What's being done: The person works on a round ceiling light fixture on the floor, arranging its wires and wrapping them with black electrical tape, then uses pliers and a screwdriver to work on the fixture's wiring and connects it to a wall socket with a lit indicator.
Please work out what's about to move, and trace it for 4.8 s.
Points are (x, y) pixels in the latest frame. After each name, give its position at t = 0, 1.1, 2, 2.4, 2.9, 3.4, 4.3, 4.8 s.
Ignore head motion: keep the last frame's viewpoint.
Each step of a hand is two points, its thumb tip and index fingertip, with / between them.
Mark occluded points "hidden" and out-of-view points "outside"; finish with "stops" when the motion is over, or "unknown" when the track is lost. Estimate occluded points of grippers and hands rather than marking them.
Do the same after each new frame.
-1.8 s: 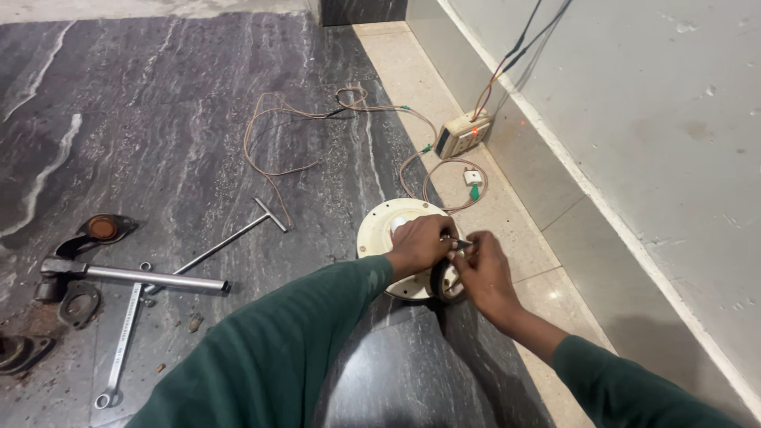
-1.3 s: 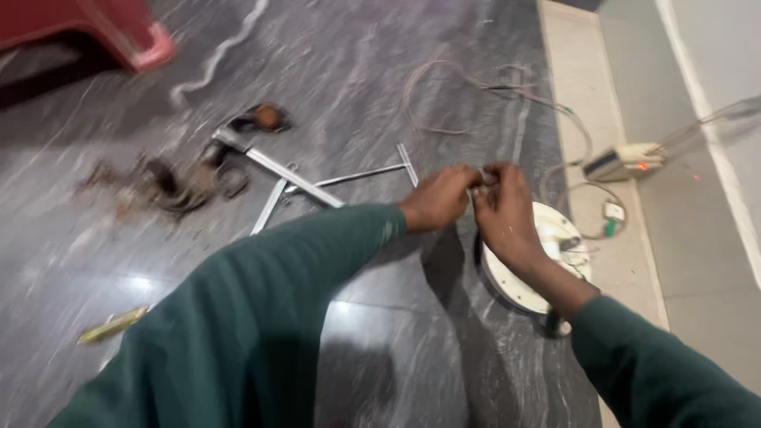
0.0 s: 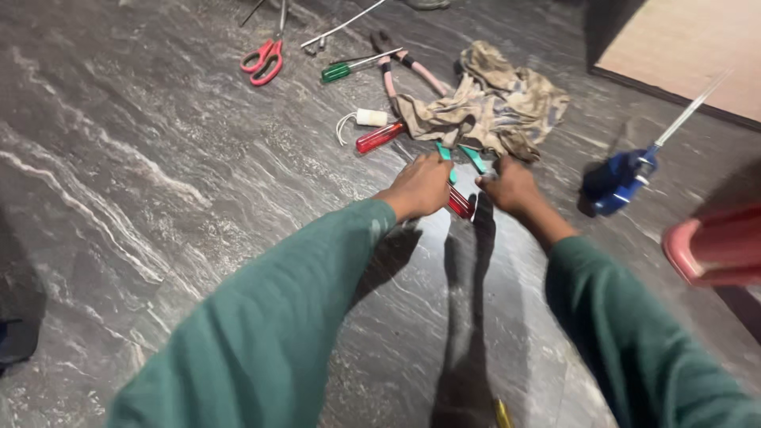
teal-handled cutting pliers: (461, 156) (490, 163) (701, 256) hidden hidden outside outside outside
left hand: (442, 186)/(445, 170) (420, 153)/(432, 130) (669, 219)/(650, 151) outside unknown
right hand: (477, 180)/(501, 169) (480, 192)/(483, 199) (646, 255)/(674, 196) unknown

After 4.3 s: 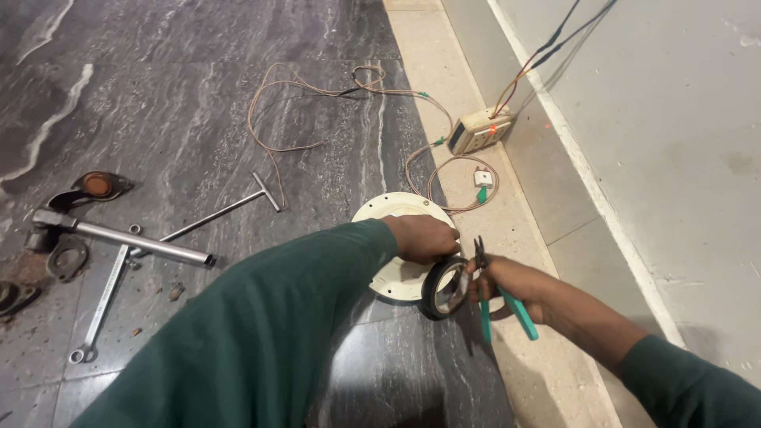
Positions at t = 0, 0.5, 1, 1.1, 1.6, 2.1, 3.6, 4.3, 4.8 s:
black electrical tape roll: (446, 288) (459, 250) (462, 249) (462, 249) (460, 247) (459, 241) (465, 229) stops
teal-handled cutting pliers: (491, 289) (502, 257) (501, 234) (501, 235) (486, 245) (512, 278) (483, 222) (478, 203) (492, 207)
left hand: (439, 260)/(444, 256) (445, 228)/(450, 226) (447, 232)/(444, 225) (445, 231)/(442, 225) (445, 231)/(444, 223) (437, 223)/(450, 213) (444, 234)/(445, 212) (453, 223)/(443, 214) (442, 216)/(448, 208)
right hand: (472, 274)/(465, 276) (476, 284)/(483, 251) (489, 247)/(489, 237) (491, 247)/(492, 239) (489, 258)/(481, 249) (492, 280)/(488, 270) (478, 250)/(460, 201) (468, 206)/(461, 186) (492, 236)/(484, 207)

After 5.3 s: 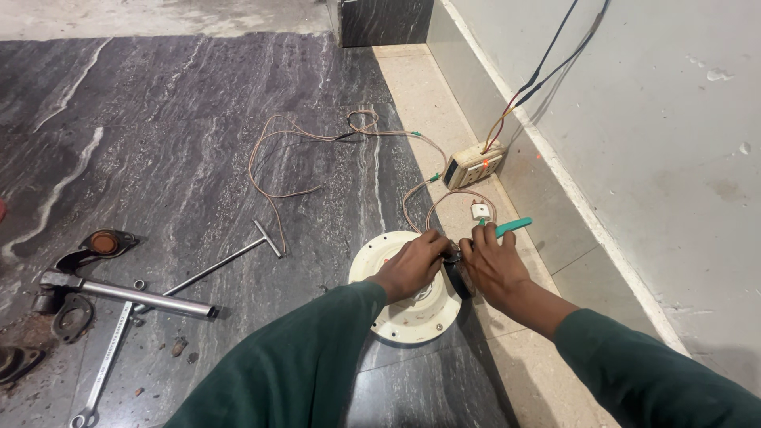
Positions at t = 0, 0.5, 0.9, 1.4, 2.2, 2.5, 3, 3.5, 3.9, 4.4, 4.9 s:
black electrical tape roll: (458, 276) (457, 277) (459, 277) (460, 279) (460, 275) (460, 276) (459, 270) (459, 273) (457, 272) (463, 270) (519, 289)
teal-handled cutting pliers: (487, 241) (497, 253) (499, 251) (491, 255) (484, 246) (457, 239) (507, 271) (497, 304) stops
left hand: (441, 262)/(447, 251) (443, 257)/(442, 252) (437, 252)/(438, 248) (439, 251)/(439, 250) (436, 252)/(434, 247) (436, 250)/(437, 247) (443, 256)/(441, 246) (441, 250)/(442, 249) (439, 248)/(442, 249) (438, 255)/(438, 247) (439, 283)/(443, 273)
right hand: (477, 268)/(476, 248) (475, 263)/(477, 250) (473, 259)/(472, 244) (488, 258)/(490, 243) (502, 248)/(495, 226) (503, 251)/(466, 233) (504, 283)/(514, 239) (450, 264)/(445, 245) (451, 253)/(450, 253) (448, 251)/(443, 257) (521, 265)/(518, 267)

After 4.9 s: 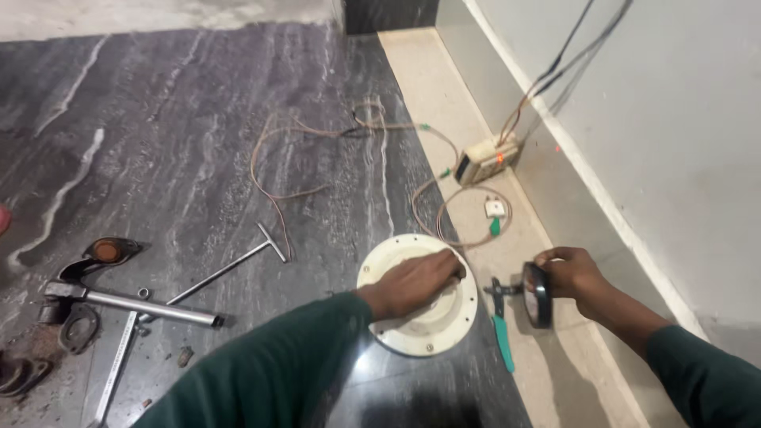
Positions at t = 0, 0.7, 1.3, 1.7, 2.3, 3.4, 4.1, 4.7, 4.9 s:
black electrical tape roll: (537, 295) (524, 339) stops
left hand: (451, 287)/(455, 276) (440, 304)/(441, 253) (447, 298)/(439, 245) (448, 298)/(441, 245) (446, 299)/(440, 248) (454, 301)/(439, 240) (446, 295)/(443, 262) (428, 298)/(439, 256) (426, 297)/(442, 256)
right hand: (538, 263)/(534, 265) (491, 297)/(487, 279) (486, 311)/(475, 295) (474, 267)/(481, 303) (463, 288)/(462, 292) (473, 284)/(467, 283) (465, 281)/(465, 282) (458, 280)/(460, 270) (458, 276)/(456, 269)

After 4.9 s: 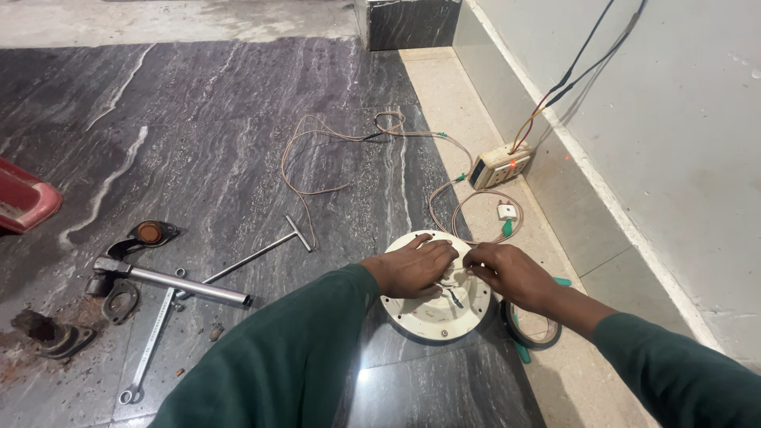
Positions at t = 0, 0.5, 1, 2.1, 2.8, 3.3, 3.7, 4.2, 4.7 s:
left hand: (439, 293)/(455, 255) (457, 273)/(457, 277) (459, 277)/(457, 278) (457, 279)/(457, 280) (453, 278)/(456, 278) (453, 278)/(453, 280) (454, 279)/(458, 278) (453, 279)/(453, 280) (451, 276)/(449, 281)
right hand: (470, 273)/(468, 267) (486, 272)/(489, 279) (485, 284)/(472, 257) (494, 287)/(484, 275) (467, 292)/(467, 267) (524, 274)/(524, 274) (480, 285)/(472, 282) (532, 280)/(517, 267) (490, 277)/(484, 271)

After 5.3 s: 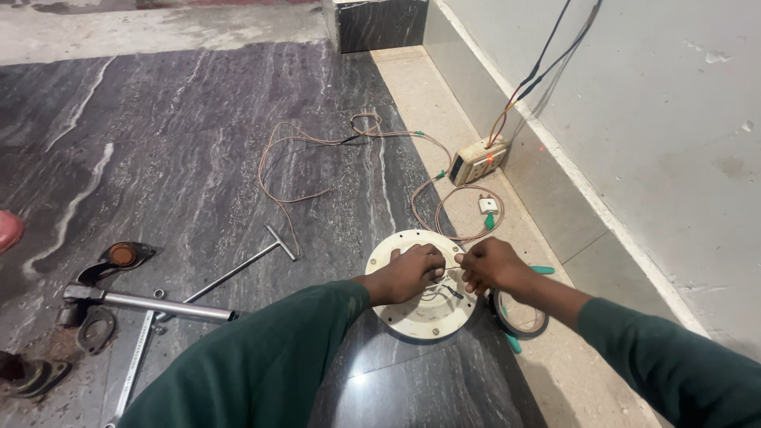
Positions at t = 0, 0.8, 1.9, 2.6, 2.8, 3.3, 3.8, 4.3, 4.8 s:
round cream fixture housing with wires: (421, 285) (421, 285) (400, 285) (400, 285) (400, 285) (400, 285) (429, 282) (422, 284) (433, 287)
yellow-handled screwdriver: hidden hidden hidden outside outside (302, 252) (509, 283) (491, 302) hidden
left hand: (439, 274)/(442, 273) (441, 272)/(441, 273) (165, 290)/(150, 283) outside outside/(79, 424) (301, 273)/(316, 228) (396, 290)/(371, 264) (373, 301)/(357, 264) (383, 264)/(388, 282)
right hand: (457, 260)/(465, 275) (456, 252)/(469, 273) (222, 287)/(250, 291) (68, 406)/(106, 398) (79, 388)/(106, 377) (298, 250)/(289, 239) (476, 268)/(486, 277) (457, 266)/(467, 289) (481, 270)/(484, 286)

